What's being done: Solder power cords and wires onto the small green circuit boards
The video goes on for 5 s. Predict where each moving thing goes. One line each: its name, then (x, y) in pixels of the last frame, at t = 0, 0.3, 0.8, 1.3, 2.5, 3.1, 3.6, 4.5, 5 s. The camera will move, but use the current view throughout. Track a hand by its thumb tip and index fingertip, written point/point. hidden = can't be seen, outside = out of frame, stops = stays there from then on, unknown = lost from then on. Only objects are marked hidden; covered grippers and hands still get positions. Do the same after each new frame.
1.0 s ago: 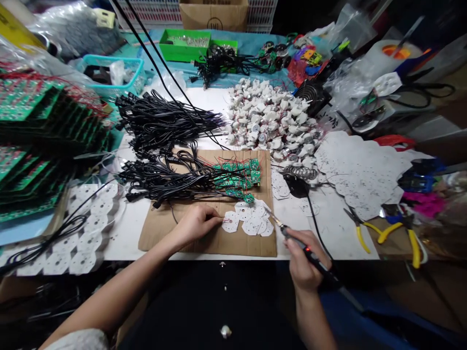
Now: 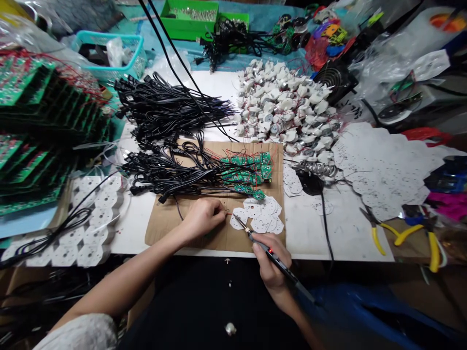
soldering iron: (271, 254) (267, 263) (278, 256) (335, 232) (310, 252) (275, 255) (273, 255) (296, 257) (299, 256)
left hand: (222, 211)/(221, 217) (222, 212)/(221, 216) (225, 211)/(223, 216) (227, 216)/(232, 215) (232, 210)/(229, 215) (231, 209)/(229, 213) (230, 208)/(229, 214) (237, 160)/(232, 163) (241, 130)/(244, 128)
right hand: (258, 243)/(253, 238) (254, 248)/(247, 242) (266, 246)/(261, 240) (322, 210)/(319, 204) (295, 234)/(293, 226) (263, 242)/(257, 235) (261, 243)/(256, 237) (283, 245)/(278, 239) (287, 244)/(282, 237)

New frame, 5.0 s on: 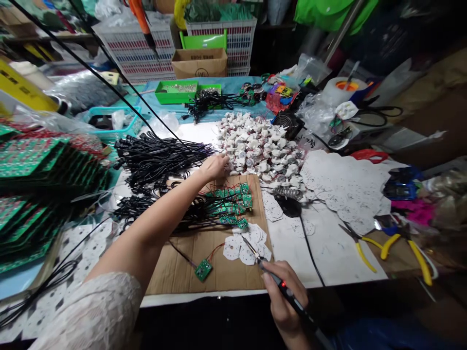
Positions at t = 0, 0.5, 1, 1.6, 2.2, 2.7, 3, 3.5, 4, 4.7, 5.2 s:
soldering iron: (282, 285) (286, 285) (278, 290) (275, 293) (274, 291) (274, 292) (276, 291) (270, 294) (265, 290) (263, 289) (266, 292)
small white motor with wires: hidden (193, 226) (189, 240) (188, 244) (187, 247) (186, 246) stops
left hand: (222, 167)/(225, 165) (198, 215)/(197, 219) (204, 236)/(206, 237) (199, 248)/(204, 253) (193, 229)/(197, 222) (200, 223)/(203, 222) (204, 225)/(206, 227) (221, 245)/(219, 247) stops
right hand: (271, 273)/(263, 266) (272, 271)/(266, 264) (266, 277)/(259, 271) (261, 279)/(254, 274) (261, 277)/(254, 272) (261, 278)/(254, 273) (262, 278)/(255, 272) (257, 279)/(250, 274) (252, 277)/(246, 271) (250, 277)/(244, 272) (253, 280)/(246, 273)

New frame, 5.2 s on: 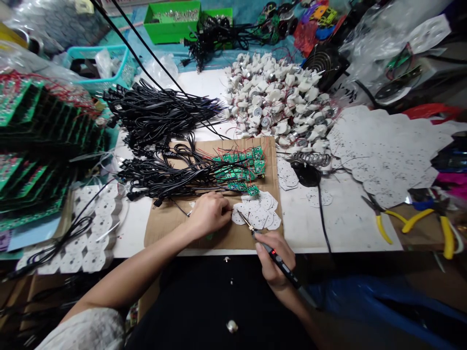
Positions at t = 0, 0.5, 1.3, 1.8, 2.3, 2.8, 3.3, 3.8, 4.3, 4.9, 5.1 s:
soldering iron: (274, 255) (274, 255) (271, 254) (270, 258) (277, 255) (287, 252) (289, 251) (292, 251) (342, 234) (335, 220) (334, 219)
white octagonal LED plate: (240, 214) (240, 214) (240, 214) (240, 214) (238, 218) (236, 225) stops
left hand: (226, 210)/(226, 214) (227, 211)/(227, 209) (228, 212)/(225, 215) (228, 212)/(225, 216) (228, 218)/(227, 222) (219, 201)/(227, 196) (221, 187)/(221, 189) (222, 198)/(223, 204) (230, 200)/(226, 200) (237, 205)/(233, 205) (241, 205)/(239, 199)
right hand: (261, 243)/(255, 237) (262, 242)/(256, 236) (258, 243)/(252, 237) (257, 245)/(251, 240) (265, 244)/(258, 238) (274, 242)/(267, 236) (275, 240)/(270, 235) (279, 240)/(273, 234) (326, 213)/(324, 206) (319, 199)/(315, 193) (319, 199)/(315, 193)

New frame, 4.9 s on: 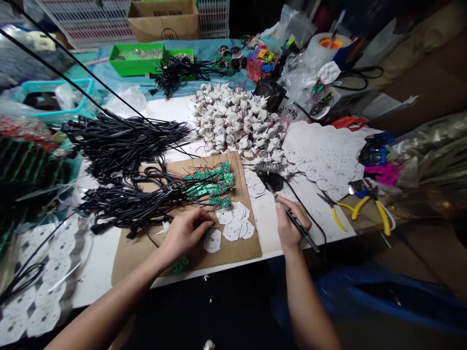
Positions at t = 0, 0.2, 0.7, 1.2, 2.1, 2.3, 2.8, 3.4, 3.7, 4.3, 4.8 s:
soldering iron: (296, 220) (295, 220) (296, 225) (255, 253) (250, 251) (249, 253) (255, 250) (253, 248) stops
right hand: (281, 203)/(278, 198) (281, 203)/(277, 198) (282, 206)/(281, 201) (244, 243)/(238, 238) (238, 241)/(232, 236) (237, 243)/(231, 238) (244, 241)/(237, 235) (241, 239)/(235, 234) (240, 240)/(234, 234) stops

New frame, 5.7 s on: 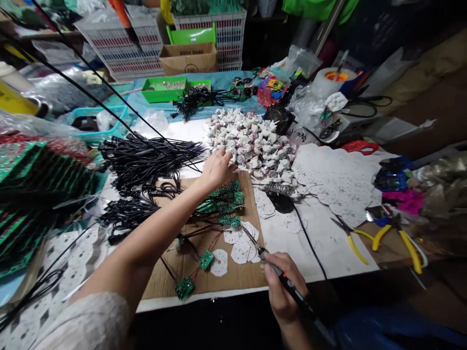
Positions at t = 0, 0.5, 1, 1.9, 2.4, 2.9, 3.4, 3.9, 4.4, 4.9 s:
soldering iron: (280, 274) (281, 274) (280, 279) (287, 277) (291, 279) (277, 279) (266, 274) (260, 270) (258, 273) (263, 274)
small white motor with wires: (231, 158) (220, 187) (208, 222) (213, 215) (216, 210) hidden hidden hidden hidden hidden
left hand: (232, 166)/(230, 163) (225, 161)/(224, 154) (206, 231)/(204, 228) (231, 211)/(228, 211) (198, 198)/(195, 201) (216, 235)/(215, 239) (219, 233)/(219, 236) (217, 233)/(218, 237) (216, 234)/(218, 237) (220, 233)/(220, 236)
right hand: (269, 265)/(264, 257) (271, 263)/(264, 256) (266, 266)/(261, 259) (275, 266)/(270, 258) (276, 265)/(272, 257) (262, 264)/(256, 257) (251, 261)/(246, 255) (247, 259)/(242, 253) (245, 261)/(239, 254) (249, 261)/(243, 254)

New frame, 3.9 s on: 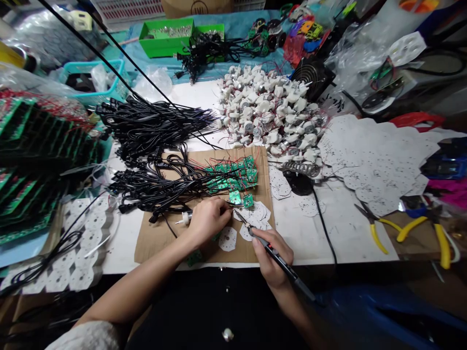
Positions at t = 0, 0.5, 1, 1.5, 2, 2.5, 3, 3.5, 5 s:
soldering iron: (271, 251) (269, 253) (274, 255) (272, 253) (269, 254) (275, 258) (286, 265) (286, 266) (321, 234)
small green circuit board with cord: (235, 197) (235, 197) (235, 197) (235, 197) (235, 197) (235, 197) (235, 197) (235, 197) (230, 234)
white octagonal LED plate: (241, 213) (241, 213) (241, 213) (241, 213) (241, 213) (241, 213) (232, 242) (226, 253) (226, 253)
left hand: (226, 210)/(227, 214) (225, 210)/(227, 213) (229, 210)/(229, 213) (227, 212)/(226, 216) (228, 213)/(227, 216) (228, 213)/(227, 216) (223, 232)/(224, 233) (224, 215)/(224, 214) (244, 214)/(239, 217)
right hand: (258, 238)/(253, 232) (255, 240)/(250, 233) (260, 240)/(254, 234) (258, 240)/(253, 234) (255, 240)/(250, 234) (262, 244)/(256, 238) (272, 246)/(267, 238) (272, 248)/(267, 240) (307, 211)/(303, 204)

